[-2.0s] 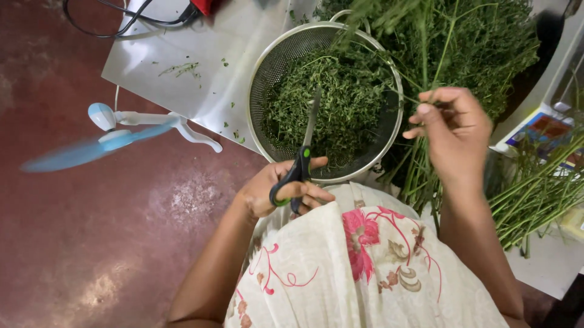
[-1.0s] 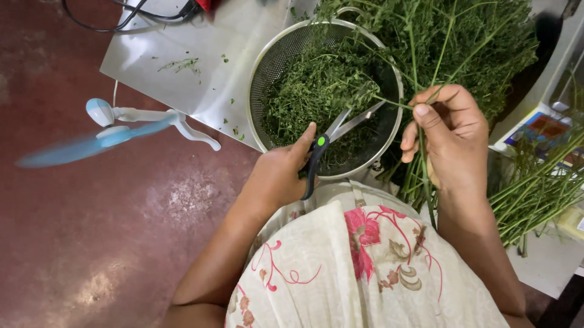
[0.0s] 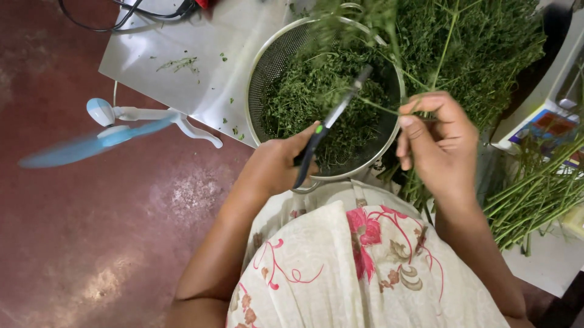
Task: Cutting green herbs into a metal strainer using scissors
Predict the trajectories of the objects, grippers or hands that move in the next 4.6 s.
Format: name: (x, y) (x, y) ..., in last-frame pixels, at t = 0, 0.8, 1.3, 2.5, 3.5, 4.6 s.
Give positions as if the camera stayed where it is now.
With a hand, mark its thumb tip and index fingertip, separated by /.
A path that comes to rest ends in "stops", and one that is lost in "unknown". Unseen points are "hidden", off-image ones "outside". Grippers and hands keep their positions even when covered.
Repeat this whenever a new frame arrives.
black and green scissors: (321, 130) (325, 137) (330, 133) (324, 152) (316, 136) (316, 141)
branching green herb stem: (407, 113) (393, 126) (393, 134) (403, 118) (399, 127) (420, 123)
left hand: (312, 169)/(319, 128) (315, 165)/(358, 159) (339, 162)/(357, 157) (323, 190)/(358, 175) (312, 181)/(348, 162) (312, 183)/(352, 158)
right hand: (407, 114)/(405, 112) (392, 126)/(388, 128) (397, 140)/(393, 140) (408, 128)/(403, 112) (410, 137)/(400, 125) (420, 132)/(422, 119)

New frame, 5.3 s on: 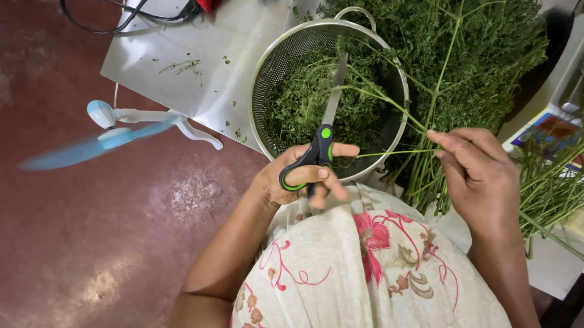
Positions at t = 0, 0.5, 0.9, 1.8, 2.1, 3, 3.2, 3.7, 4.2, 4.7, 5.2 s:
black and green scissors: (325, 135) (329, 164) (317, 130) (346, 150) (329, 149) (327, 157) (320, 163) (326, 163) (325, 161) (325, 153) (328, 160)
branching green herb stem: (430, 135) (444, 119) (436, 129) (387, 149) (369, 120) (378, 112) (386, 107) (376, 116) (367, 127) (382, 111) (394, 112)
left hand: (328, 173)/(353, 152) (329, 201)/(353, 175) (328, 165)/(349, 146) (350, 192)/(369, 171) (338, 191)/(355, 166) (309, 194)/(353, 188) (304, 200)/(348, 196) (306, 201)/(352, 197) (308, 198)/(352, 192) (325, 188)/(350, 179) (324, 200)/(362, 177)
right hand: (445, 148)/(433, 132) (450, 132)/(447, 115) (448, 142)/(440, 126) (403, 147)/(391, 126) (371, 124)/(370, 104) (383, 114)/(378, 101) (390, 109)/(386, 94) (380, 119)/(375, 103) (368, 129)/(362, 114) (389, 115)/(382, 102) (400, 114)/(392, 101)

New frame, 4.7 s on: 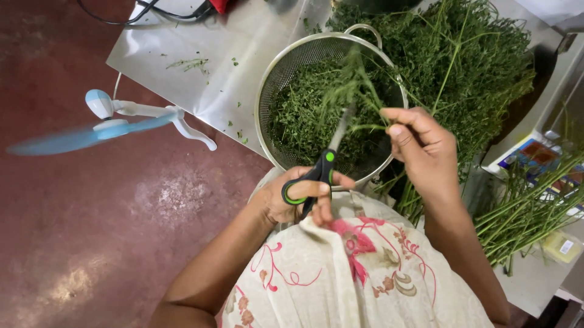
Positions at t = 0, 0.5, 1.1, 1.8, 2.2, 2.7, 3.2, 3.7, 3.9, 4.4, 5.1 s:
black and green scissors: (328, 158) (333, 164) (342, 153) (335, 155) (308, 157) (330, 175) (335, 174) (329, 169) (325, 165) (336, 165) (334, 153)
branching green herb stem: (387, 122) (397, 124) (414, 128) (419, 126) (410, 126) (393, 125) (402, 142) (407, 126) (411, 121) (393, 138) (394, 139)
left hand: (326, 191)/(350, 185) (327, 202)/(363, 183) (344, 196)/(359, 173) (338, 191)/(345, 187) (315, 196)/(335, 173) (316, 216)/(362, 208) (317, 215)/(356, 215) (312, 207)/(352, 207) (310, 207)/(354, 201) (315, 205)/(365, 204) (329, 185)/(352, 189)
right hand: (393, 126)/(387, 113) (403, 126)/(395, 113) (419, 128)/(406, 120) (422, 127)/(411, 118) (415, 133)/(413, 123) (400, 130)/(393, 124) (408, 142)/(396, 141) (419, 130)/(407, 127) (424, 125)/(411, 122) (403, 139)/(394, 138) (403, 138)/(393, 138)

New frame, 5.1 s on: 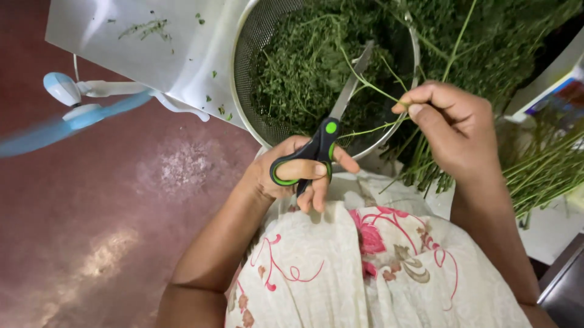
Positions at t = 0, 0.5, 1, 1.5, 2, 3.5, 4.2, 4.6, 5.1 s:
black and green scissors: (330, 129) (314, 137) (304, 130) (296, 93) (298, 104) (321, 126) (333, 138) (334, 161) (355, 149)
branching green herb stem: (403, 104) (413, 96) (430, 125) hidden hidden hidden hidden hidden hidden
branching green herb stem: (446, 75) (446, 75) (446, 75) (446, 75) (446, 75) outside (450, 58) (467, 48) (452, 58)
left hand: (326, 170)/(354, 168) (311, 183)/(346, 153) (316, 162)/(323, 145) (308, 131)/(313, 109) (319, 142)/(324, 113) (331, 178)/(346, 134) (318, 193)/(373, 169) (314, 206)/(365, 184) (342, 198)/(385, 173)
right hand: (415, 102)/(401, 102) (431, 105)/(411, 96) (419, 137)/(414, 126) outside (561, 77)/(560, 78) outside (449, 67)/(463, 36) (464, 61)/(467, 25) (449, 75)/(442, 41)

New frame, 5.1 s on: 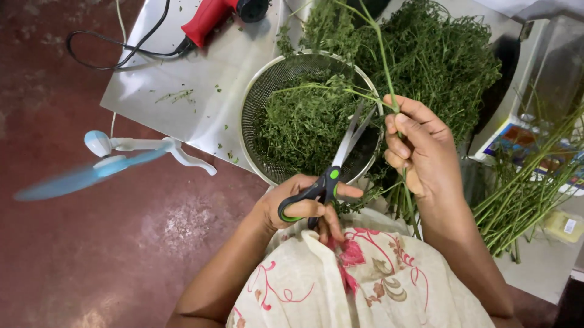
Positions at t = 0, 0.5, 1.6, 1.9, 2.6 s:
black and green scissors: (334, 175) (333, 162) (314, 167) (316, 167) (323, 155)
branching green herb stem: (396, 108) (385, 113) (397, 112) (399, 109) (389, 114)
left hand: (325, 212)/(360, 195) (333, 196)/(352, 176) (304, 212)/(344, 177) (303, 211)/(344, 181) (318, 191)/(347, 169)

